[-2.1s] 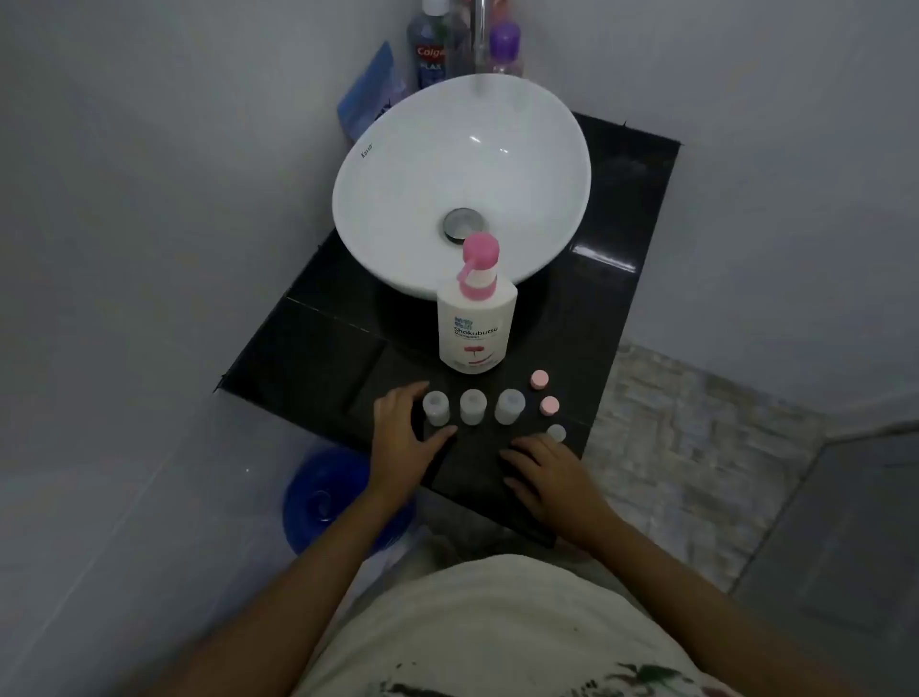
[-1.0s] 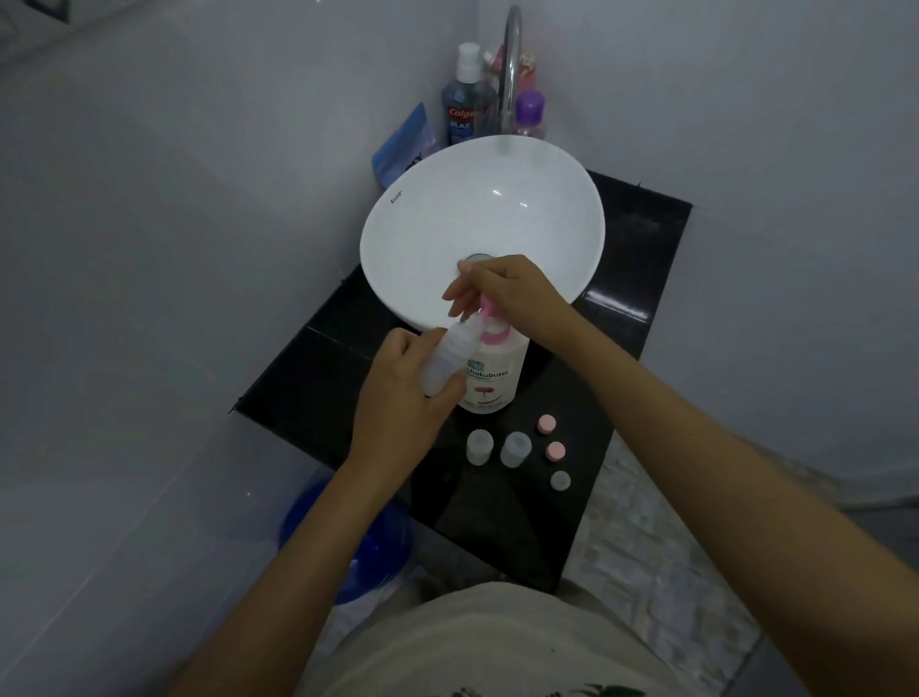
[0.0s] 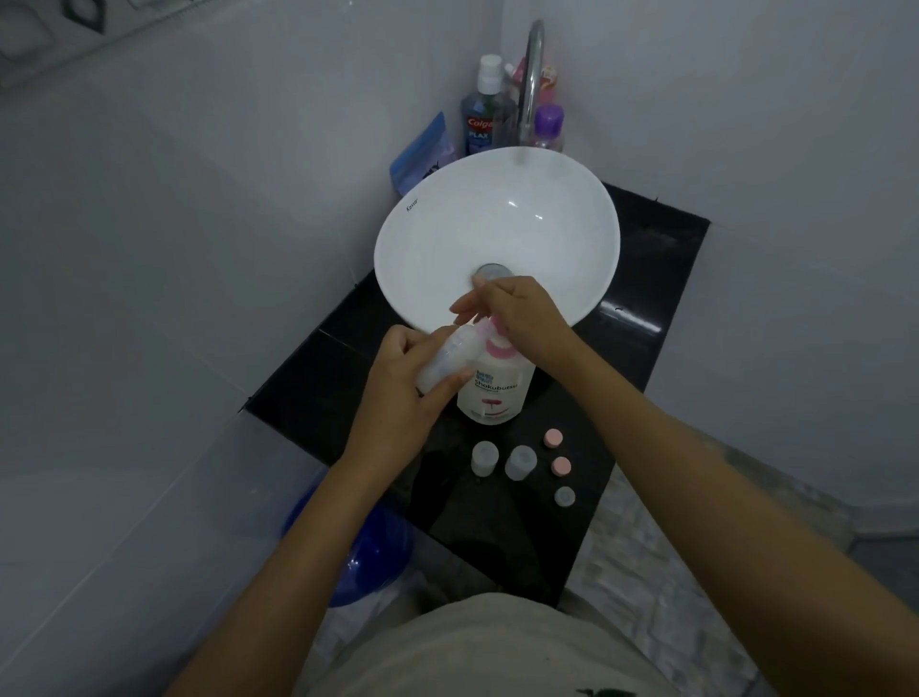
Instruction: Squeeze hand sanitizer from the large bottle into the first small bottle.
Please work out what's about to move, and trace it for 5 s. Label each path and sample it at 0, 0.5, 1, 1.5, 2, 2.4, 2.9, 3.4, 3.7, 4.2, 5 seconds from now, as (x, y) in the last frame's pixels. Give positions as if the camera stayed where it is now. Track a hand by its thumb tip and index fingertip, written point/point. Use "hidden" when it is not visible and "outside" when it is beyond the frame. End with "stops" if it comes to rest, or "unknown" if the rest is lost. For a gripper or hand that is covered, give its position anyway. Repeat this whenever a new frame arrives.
left hand: (466, 367)/(456, 314) (457, 368)/(437, 319) (456, 374)/(442, 327) (456, 372)/(444, 324) (455, 371)/(443, 323) (456, 371)/(445, 325) (456, 370)/(446, 323) (457, 364)/(447, 319) (460, 372)/(452, 330) stops

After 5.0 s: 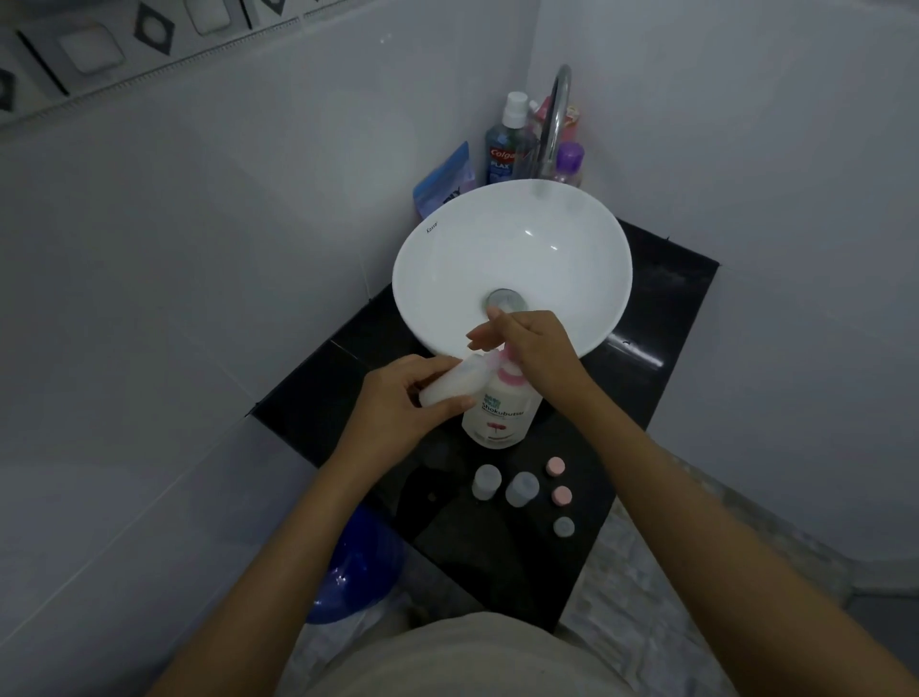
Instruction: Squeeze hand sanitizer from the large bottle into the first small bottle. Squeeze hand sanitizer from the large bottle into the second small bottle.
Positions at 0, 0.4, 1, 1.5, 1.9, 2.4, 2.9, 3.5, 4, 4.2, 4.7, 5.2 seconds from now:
small translucent plastic bottle: (459, 381) (457, 377) (459, 381) (448, 423) (445, 469) stops
small translucent plastic bottle: (485, 481) (485, 481) (485, 481) (485, 481) (485, 481) (485, 481) (488, 475) (459, 387) (463, 375) (463, 373) (461, 376) (465, 381)
left hand: (471, 398)/(465, 355) (462, 394)/(462, 350) (465, 398)/(462, 355) (459, 439)/(455, 408) (450, 485)/(451, 458) (469, 498)/(464, 437) (497, 484)/(493, 459) (474, 401)/(467, 360) (482, 379)/(473, 338) (478, 381)/(473, 345) (477, 381)/(473, 348) (476, 390)/(476, 357)
right hand: (492, 306)/(470, 333) (493, 305)/(471, 332) (494, 305)/(472, 331) (494, 303)/(473, 333) (496, 304)/(472, 332) (495, 303)/(471, 332) (493, 306)/(472, 332) (500, 309)/(481, 331) (501, 305)/(477, 333) (506, 300)/(477, 336) (503, 290)/(471, 338) (495, 306)/(472, 348)

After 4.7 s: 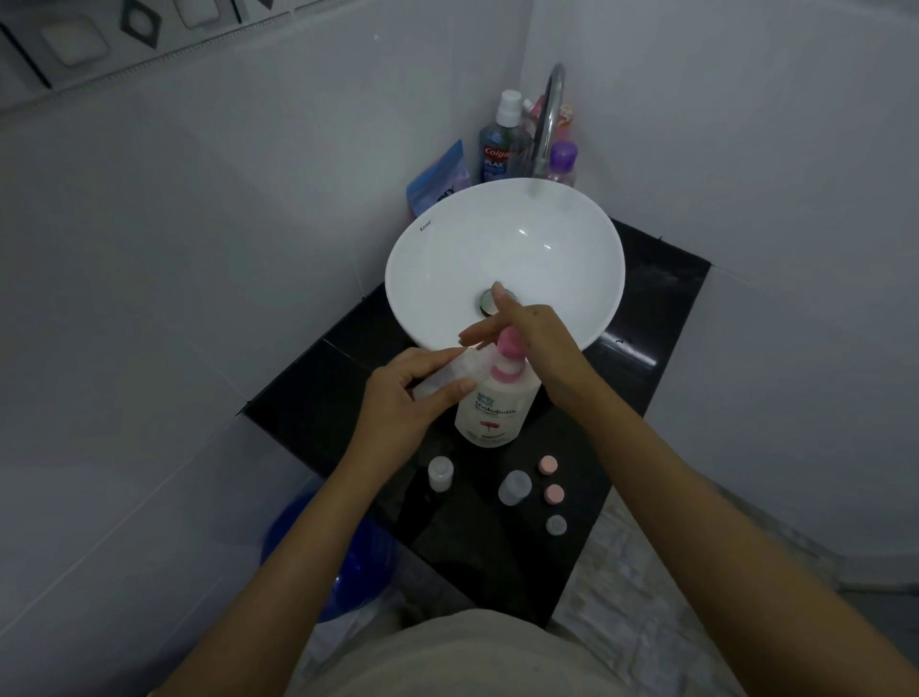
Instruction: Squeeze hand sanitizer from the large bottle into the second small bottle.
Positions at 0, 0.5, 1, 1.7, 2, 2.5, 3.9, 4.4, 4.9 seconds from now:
right hand: (495, 289)/(464, 337) (487, 304)/(465, 346) (487, 309)/(464, 349) (486, 306)/(464, 348) (493, 300)/(467, 337) (492, 296)/(467, 336) (492, 304)/(466, 342) stops

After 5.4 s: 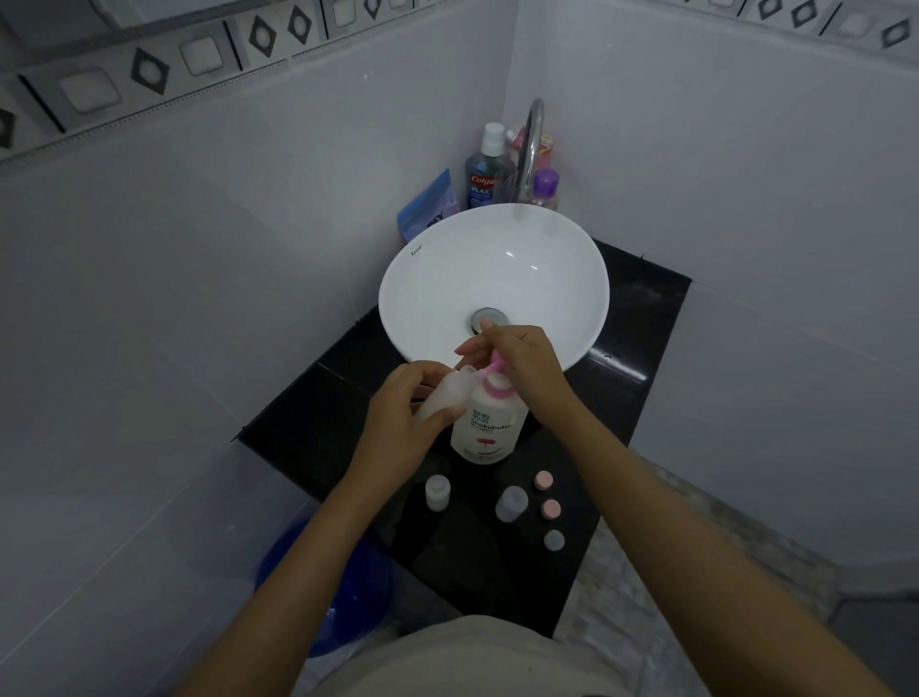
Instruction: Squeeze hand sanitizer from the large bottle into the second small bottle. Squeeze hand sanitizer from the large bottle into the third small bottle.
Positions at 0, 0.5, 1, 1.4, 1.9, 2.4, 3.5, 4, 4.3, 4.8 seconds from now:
small translucent plastic bottle: (448, 395) (469, 462) (480, 500) (472, 500) stops
small translucent plastic bottle: (511, 503) (511, 503) (511, 503) (511, 503) (518, 503) (461, 435) (451, 396) (449, 396) (446, 386) (446, 384)
left hand: (464, 405)/(454, 375) (482, 478)/(476, 436) (486, 502)/(482, 483) (504, 519)/(494, 461) (524, 501)/(519, 476) (474, 442)/(465, 414) (473, 403)/(463, 370) (470, 404)/(462, 374) (468, 392)/(461, 361) (468, 390)/(460, 358)

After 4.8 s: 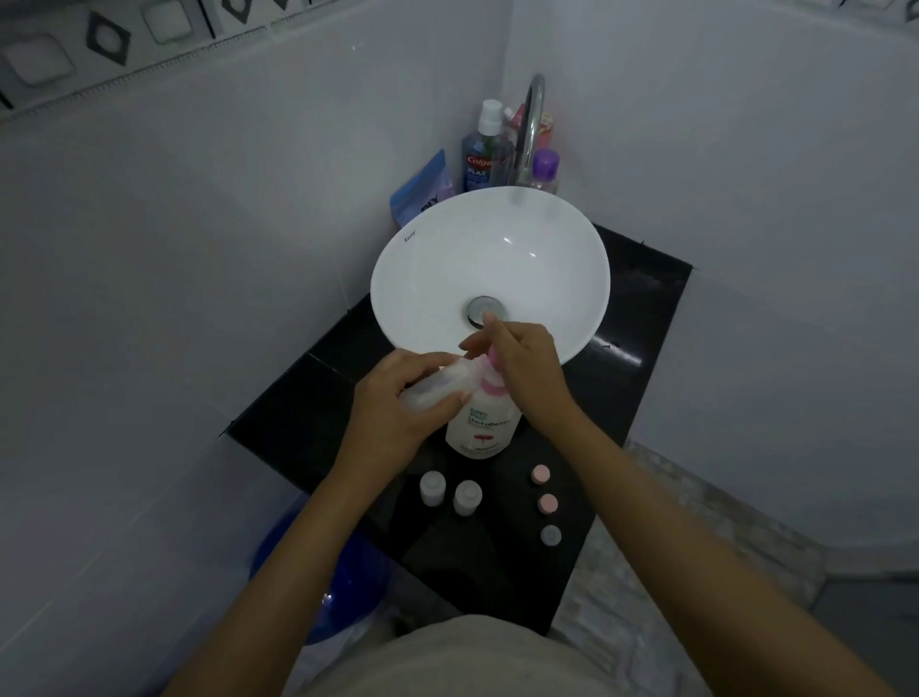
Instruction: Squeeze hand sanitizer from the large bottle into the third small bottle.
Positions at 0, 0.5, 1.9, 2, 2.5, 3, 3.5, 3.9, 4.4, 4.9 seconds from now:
left hand: (465, 390)/(456, 355) (463, 390)/(454, 355) (465, 393)/(457, 358) (465, 399)/(460, 362) (465, 395)/(461, 359) (465, 388)/(457, 353) (462, 391)/(455, 352) (460, 396)/(456, 362) (448, 398)/(442, 358) (444, 409)/(439, 370)
right hand: (489, 312)/(463, 346) (486, 313)/(461, 345) (495, 322)/(462, 357) (493, 328)/(463, 363) (493, 322)/(463, 360) (494, 316)/(462, 352) (492, 315)/(464, 349) (493, 316)/(465, 347) (493, 316)/(466, 348) (492, 314)/(480, 331)

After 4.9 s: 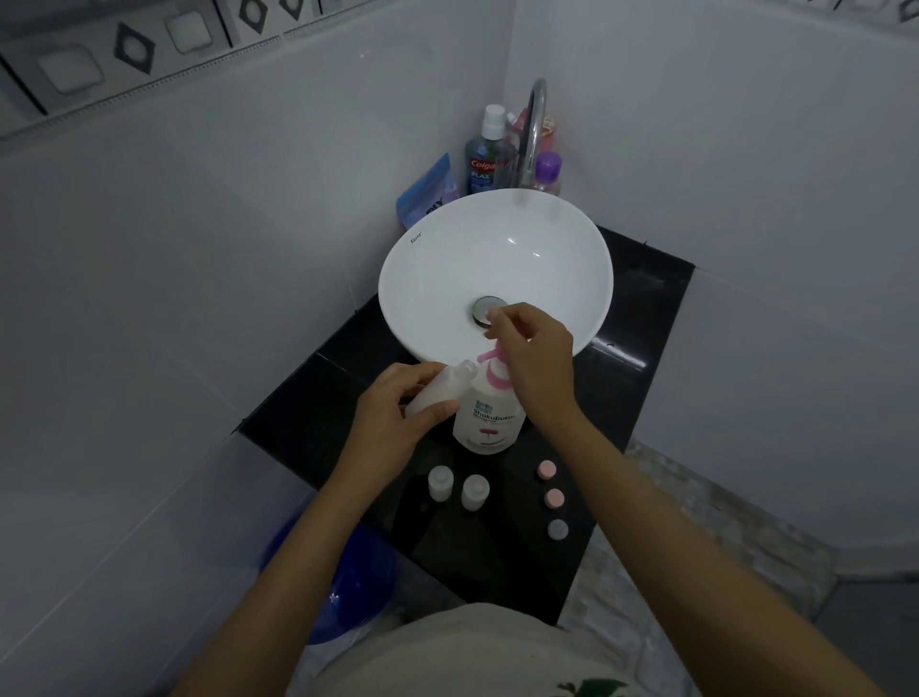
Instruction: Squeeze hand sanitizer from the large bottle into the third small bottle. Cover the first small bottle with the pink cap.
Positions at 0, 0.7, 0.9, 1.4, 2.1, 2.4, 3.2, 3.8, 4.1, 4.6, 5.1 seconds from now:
small translucent plastic bottle: (441, 391) (449, 444) (457, 460) (458, 464) (479, 469) (483, 466) stops
left hand: (452, 402)/(446, 364) (458, 455)/(460, 416) (463, 471)/(466, 437) (464, 472)/(466, 442) (492, 472)/(499, 450) (498, 466)/(505, 443) (504, 471)/(511, 448) (503, 471)/(509, 449) (506, 472)/(512, 450) (502, 469)/(506, 447) (510, 480)/(505, 451)
right hand: (498, 309)/(487, 326) (557, 411)/(556, 423) (536, 450)/(551, 455) (539, 457)/(543, 457) (541, 468)/(532, 439) (549, 436)/(539, 455) (552, 447)/(542, 461) (541, 472)/(538, 448) (557, 451)/(541, 460) (540, 467)/(536, 454) (539, 459)/(534, 448)

